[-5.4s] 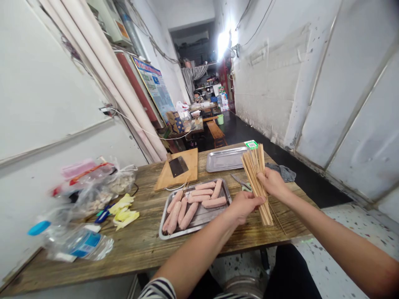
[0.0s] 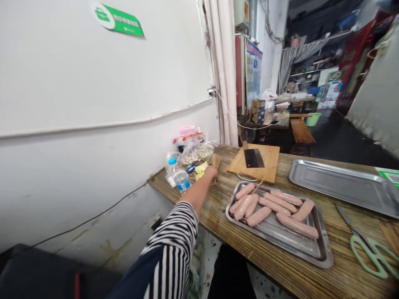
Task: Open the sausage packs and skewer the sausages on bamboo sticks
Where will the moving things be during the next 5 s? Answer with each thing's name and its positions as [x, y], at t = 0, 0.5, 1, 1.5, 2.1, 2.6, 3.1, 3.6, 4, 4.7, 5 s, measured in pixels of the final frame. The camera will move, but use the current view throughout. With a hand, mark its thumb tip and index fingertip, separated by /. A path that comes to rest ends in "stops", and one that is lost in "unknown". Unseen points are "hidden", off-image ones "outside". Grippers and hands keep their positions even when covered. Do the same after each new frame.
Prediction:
pink sausage: [304, 211] [304, 211] [304, 211] [304, 211] [304, 209] [304, 207] [282, 199] stops
single bamboo skewer: hidden hidden outside outside hidden hidden hidden [307, 261] [307, 257] stops

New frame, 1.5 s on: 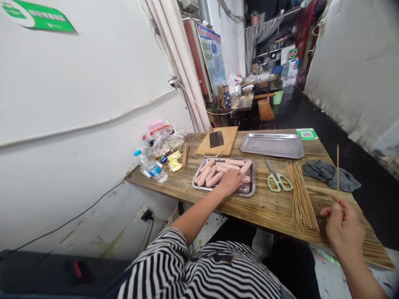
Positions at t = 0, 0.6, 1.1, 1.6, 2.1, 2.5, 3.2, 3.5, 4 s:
pink sausage: [246, 167] [246, 166] [245, 166] [233, 164] stops
single bamboo skewer: [338, 173] hidden hidden hidden [236, 194] stops

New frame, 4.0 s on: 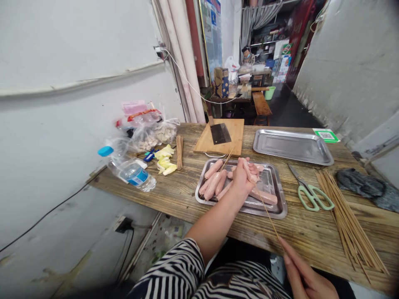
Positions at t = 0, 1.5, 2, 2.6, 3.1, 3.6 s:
pink sausage: [247, 170] [248, 171] [249, 170] [252, 172] [254, 173] [255, 174]
left hand: [241, 158]/[248, 159] [241, 156]/[247, 158] [242, 156]/[249, 157] [247, 157]/[254, 158] [249, 156]/[258, 160] [250, 158]/[260, 160]

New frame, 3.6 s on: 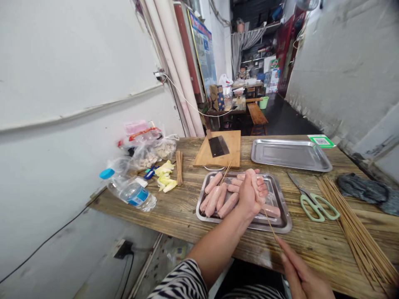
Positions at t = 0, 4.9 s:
left hand: [248, 170]/[258, 171] [250, 170]/[266, 171]

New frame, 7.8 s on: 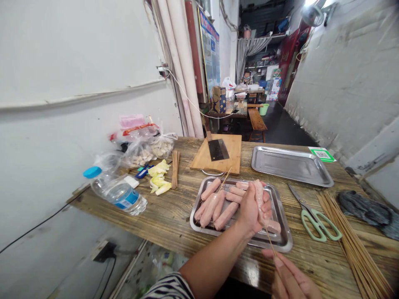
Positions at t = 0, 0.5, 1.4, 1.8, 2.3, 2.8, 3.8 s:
pink sausage: [260, 201] [262, 202] [265, 206] [267, 206] [262, 203] [261, 201] [258, 200]
single bamboo skewer: hidden [270, 238] [272, 236] [277, 232] hidden hidden [268, 232]
left hand: [252, 181]/[263, 186] [254, 182]/[266, 187] [257, 184]/[269, 189] [260, 183]/[262, 180] [253, 179]/[260, 183] [250, 179]/[263, 181] [244, 176]/[263, 184]

